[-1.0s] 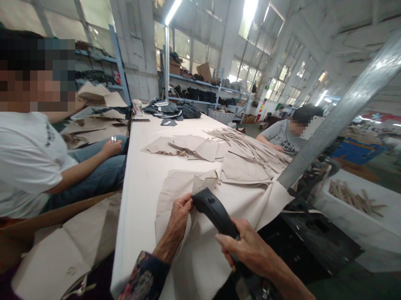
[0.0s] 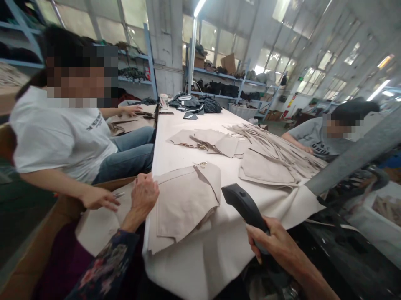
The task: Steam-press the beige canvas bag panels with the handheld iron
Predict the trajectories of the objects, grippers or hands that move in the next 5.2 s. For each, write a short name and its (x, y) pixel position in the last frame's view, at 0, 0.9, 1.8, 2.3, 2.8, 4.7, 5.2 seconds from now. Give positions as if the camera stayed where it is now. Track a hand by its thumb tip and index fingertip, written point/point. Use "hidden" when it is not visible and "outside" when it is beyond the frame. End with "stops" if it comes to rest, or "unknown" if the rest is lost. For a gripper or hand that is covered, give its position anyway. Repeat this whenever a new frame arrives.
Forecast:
black handheld iron: (247, 209) (280, 205) (210, 223) (206, 221) (240, 201) (280, 249) (271, 244)
beige canvas bag panel with flap: (185, 203) (197, 188) (209, 186) (214, 187) hidden (200, 181) (210, 192)
left hand: (162, 180)/(162, 179) (196, 144)/(196, 149) (189, 164)/(191, 165) (195, 167)/(198, 165) unknown
right hand: (245, 224)/(252, 239) (278, 224)/(281, 242) (215, 256)/(214, 255) (207, 247)/(209, 245) (238, 219)/(244, 230) (280, 272)/(287, 290) unknown

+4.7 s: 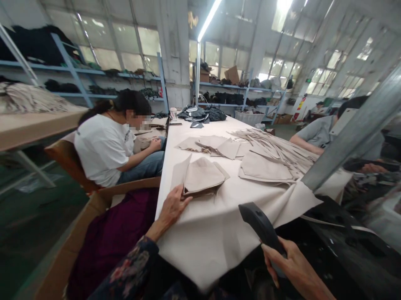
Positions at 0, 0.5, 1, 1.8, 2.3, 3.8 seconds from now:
black handheld iron: (262, 227) (254, 222) (245, 217) (233, 210) (227, 204) (206, 196)
beige canvas bag panel with flap: (199, 177) (208, 186) (208, 186) (209, 181) (209, 180) (197, 179)
left hand: (187, 194)/(186, 185) (197, 212)/(204, 202) (187, 197)/(186, 199) (188, 182)/(187, 186) (195, 201)/(194, 204) (188, 204)/(191, 203)

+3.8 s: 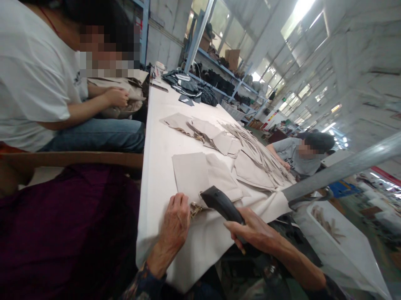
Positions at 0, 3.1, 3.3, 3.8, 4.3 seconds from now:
black handheld iron: (224, 208) (239, 208) (236, 204) (225, 192) (209, 175)
beige canvas bag panel with flap: (202, 178) (183, 191) (187, 190) (193, 191) (189, 204)
left hand: (187, 207)/(191, 206) (145, 198)/(132, 217) (164, 179)/(156, 184) (176, 160)/(174, 155) (177, 174)/(175, 155)
right hand: (226, 223)/(232, 232) (243, 226)/(244, 234) (239, 221)/(240, 229) (228, 211)/(230, 217) (208, 193)/(209, 197)

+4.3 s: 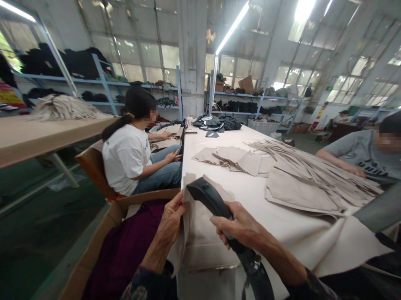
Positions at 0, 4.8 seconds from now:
beige canvas bag panel with flap: (206, 229) (140, 237)
stack of beige panels with metal clasps: (229, 159) (244, 179)
left hand: (192, 203)/(192, 187) (241, 196)/(244, 194)

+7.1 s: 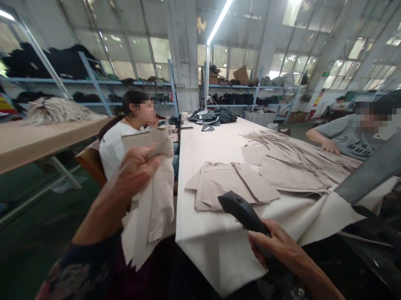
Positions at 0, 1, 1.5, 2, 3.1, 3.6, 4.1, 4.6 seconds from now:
black handheld iron: (244, 215) (244, 205) (295, 212) (258, 204) (277, 193) (300, 216) (262, 210) (261, 200)
beige canvas bag panel with flap: (150, 200) (204, 209) (210, 210) (208, 214) (211, 205) (208, 189) stops
left hand: (168, 159)/(171, 157) (227, 199)/(227, 198) (252, 227)/(255, 216) (226, 215)/(230, 202) (218, 189)/(222, 180) (235, 209)/(241, 206) stops
right hand: (248, 232)/(255, 243) (247, 220)/(250, 226) (294, 230)/(304, 246) (259, 216)/(264, 223) (273, 200)/(278, 211) (301, 232)/(307, 246) (261, 218)/(266, 229) (259, 208)/(264, 217)

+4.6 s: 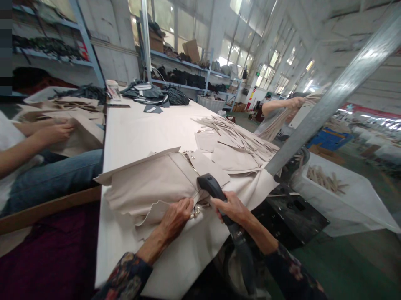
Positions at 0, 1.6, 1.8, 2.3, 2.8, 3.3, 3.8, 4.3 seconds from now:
black handheld iron: (215, 192) (202, 184) (196, 176) (189, 188) (225, 178) (238, 199) (210, 215) (190, 203)
beige canvas bag panel with flap: (150, 190) (171, 211) (171, 225) (165, 226) (136, 162) (155, 197) (150, 196) (146, 196)
left hand: (187, 208)/(194, 202) (174, 169)/(177, 169) (175, 181)/(182, 176) (167, 184)/(174, 175) (110, 119)/(113, 109) (186, 208)/(193, 206) (165, 206)/(170, 204) (161, 209)/(169, 205)
right hand: (214, 201)/(218, 208) (201, 197)/(204, 201) (193, 186)/(196, 191) (187, 202)/(191, 206) (221, 191)/(225, 199) (239, 217)/(244, 226) (211, 232)/(215, 237) (187, 218)/(194, 223)

